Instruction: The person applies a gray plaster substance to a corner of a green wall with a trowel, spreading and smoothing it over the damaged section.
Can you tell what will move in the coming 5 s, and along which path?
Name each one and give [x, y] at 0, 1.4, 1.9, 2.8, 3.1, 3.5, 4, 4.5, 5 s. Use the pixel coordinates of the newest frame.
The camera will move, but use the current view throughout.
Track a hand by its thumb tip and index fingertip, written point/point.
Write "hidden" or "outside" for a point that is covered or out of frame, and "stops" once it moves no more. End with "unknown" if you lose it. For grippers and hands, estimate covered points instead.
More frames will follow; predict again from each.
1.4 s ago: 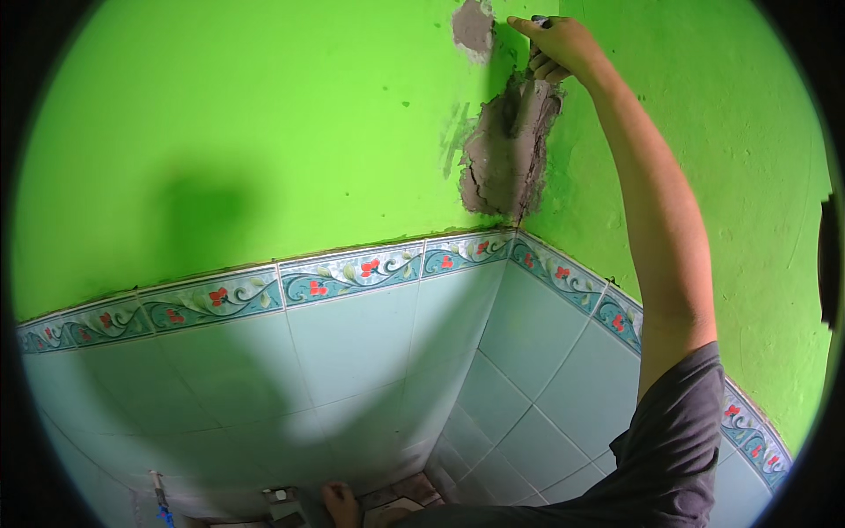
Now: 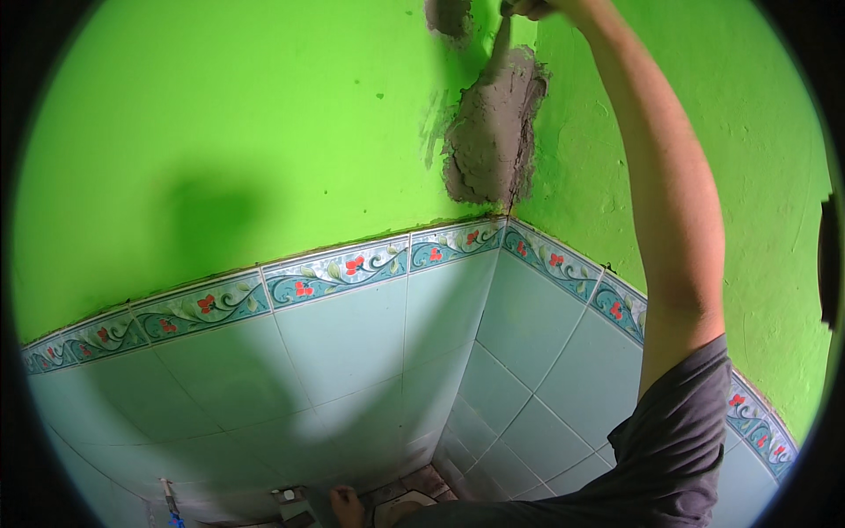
plaster-coated putty knife (trowel): [502, 40] [591, 66] [573, 78] [575, 136] [573, 140] [581, 120] [579, 144] [561, 201] [551, 227]
left hand: [349, 489]/[340, 484] [377, 476]/[373, 476] [372, 480]/[369, 479] [373, 481]/[371, 481] [376, 482]/[373, 481] [376, 481]/[374, 481] [380, 482]/[376, 482] [374, 481]/[371, 481] [369, 485]/[366, 485]
right hand: outside [611, 43]/[614, 51] [598, 57]/[601, 65] [605, 124]/[605, 131] [602, 135]/[602, 138] [613, 123]/[613, 124] [614, 144]/[614, 147] [590, 224]/[594, 229] [585, 256]/[574, 244]

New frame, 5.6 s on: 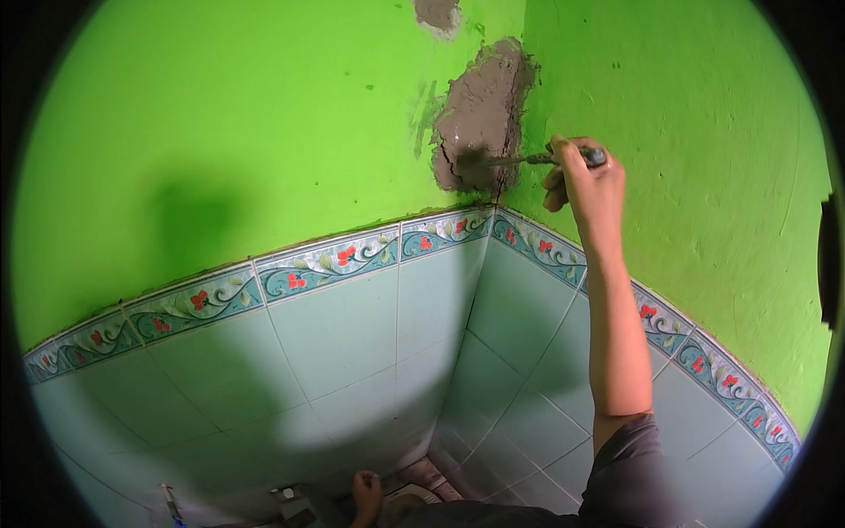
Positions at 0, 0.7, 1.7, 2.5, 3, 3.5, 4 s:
plaster-coated putty knife (trowel): [531, 158] [506, 90] [492, 29] [498, 123] [489, 87] [496, 55] [490, 35]
left hand: [376, 476]/[372, 476] [366, 477]/[355, 475] [371, 481]/[363, 481] [363, 472]/[362, 472] [357, 476]/[357, 477] [354, 471]/[352, 473] [355, 474]/[338, 467]
right hand: [560, 141]/[555, 154] [516, 41]/[522, 65] outside [511, 75]/[518, 104] [502, 45]/[508, 71] [498, 12]/[507, 36] outside

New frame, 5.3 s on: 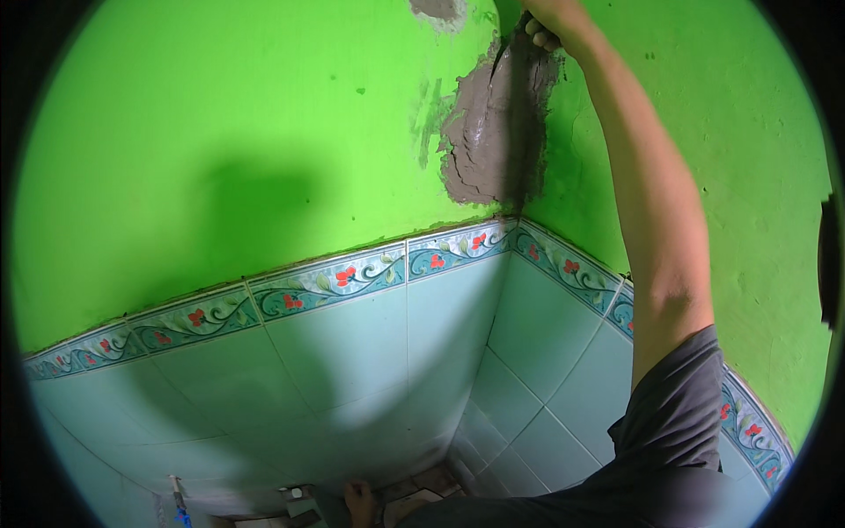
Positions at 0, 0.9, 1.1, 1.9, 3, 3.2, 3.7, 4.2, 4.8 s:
plaster-coated putty knife (trowel): [516, 37] [530, 104] [534, 76] [542, 96] [540, 100] [539, 79] [546, 24] [537, 121] [547, 65]
right hand: outside/[534, 18] [523, 52]/[540, 78] [530, 26]/[544, 50] [543, 45]/[550, 70] [535, 46]/[549, 70] [537, 24]/[547, 52] outside [535, 70]/[552, 101] [546, 8]/[559, 34]

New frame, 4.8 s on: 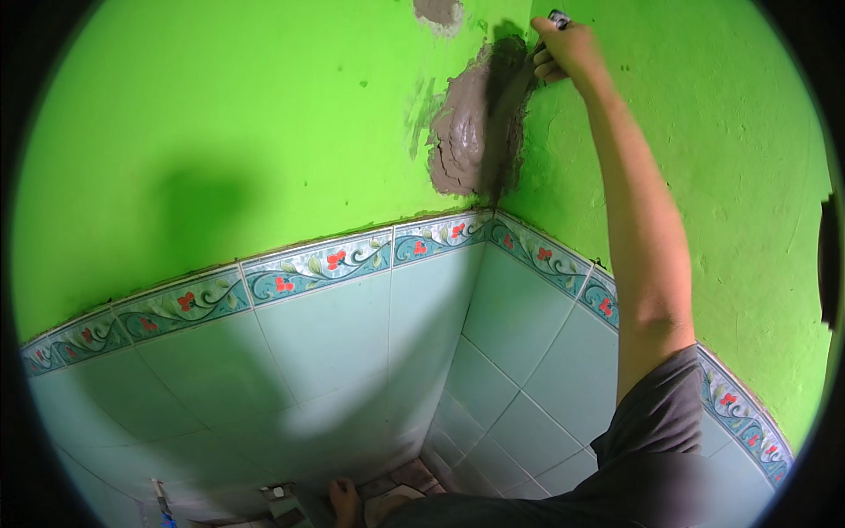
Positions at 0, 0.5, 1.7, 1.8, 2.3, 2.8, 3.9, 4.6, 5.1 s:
plaster-coated putty knife (trowel): [527, 71] [520, 151] [511, 115] [505, 138] [486, 84] [492, 105] [502, 85] [524, 54] [498, 51]
right hand: [531, 20]/[540, 43] [531, 104]/[538, 127] [511, 66]/[523, 85] [501, 93]/[518, 112] [484, 33]/[496, 57] [494, 51]/[512, 80] [507, 46]/[516, 69] outside/[545, 27] [500, 6]/[511, 31]

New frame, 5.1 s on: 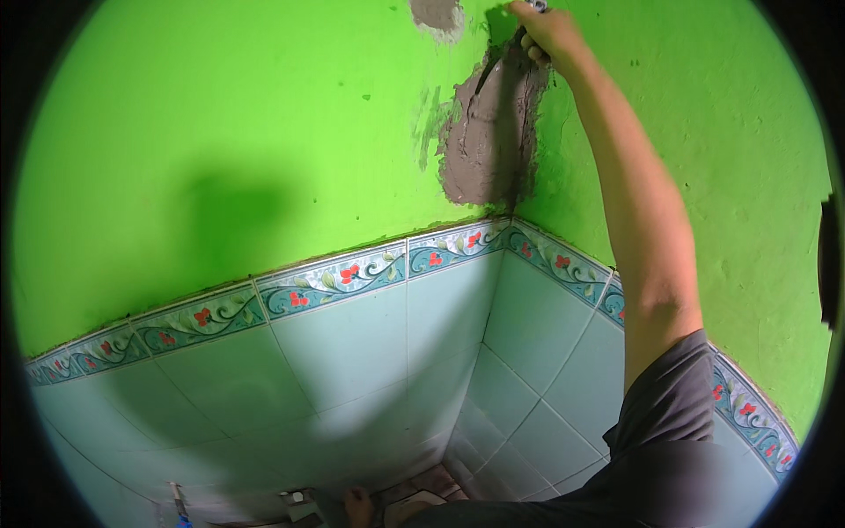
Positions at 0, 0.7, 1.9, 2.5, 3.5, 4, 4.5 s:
plaster-coated putty knife (trowel): [508, 53] [502, 99] [525, 73] [523, 105] [530, 87] [533, 133] [536, 78]
right hand: [506, 6]/[520, 32] [502, 50]/[517, 75] [531, 26]/[539, 50] [530, 58]/[539, 83] [536, 41]/[544, 62] [538, 85]/[548, 109] [537, 28]/[549, 48]

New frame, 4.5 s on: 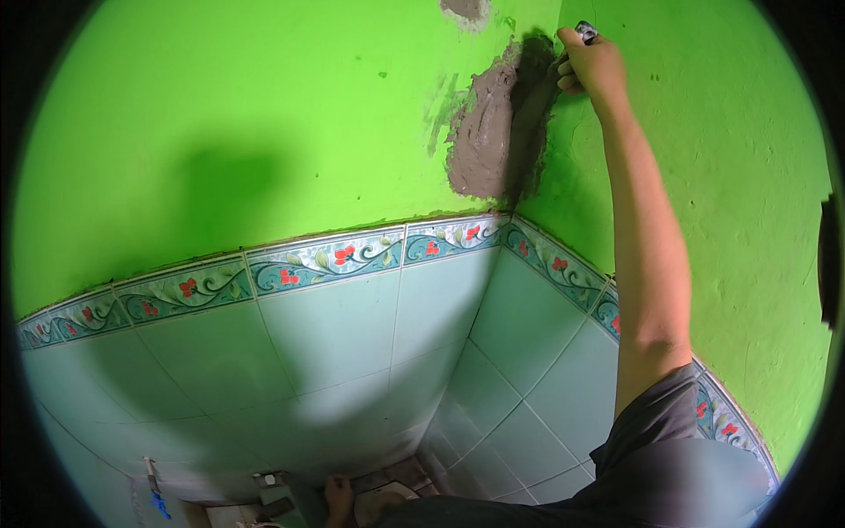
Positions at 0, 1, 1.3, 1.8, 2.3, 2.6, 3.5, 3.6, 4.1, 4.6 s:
plaster-coated putty knife (trowel): [551, 79] [562, 63] [537, 116] [544, 49] [554, 82] [538, 59] [534, 18] [539, 16] [580, 19] [588, 193]
right hand: [558, 30]/[567, 52] [574, 23]/[583, 47] [552, 59]/[560, 88] [550, 2]/[559, 26] [560, 28]/[572, 52] [541, 16]/[549, 43] outside outside outside [629, 194]/[619, 200]

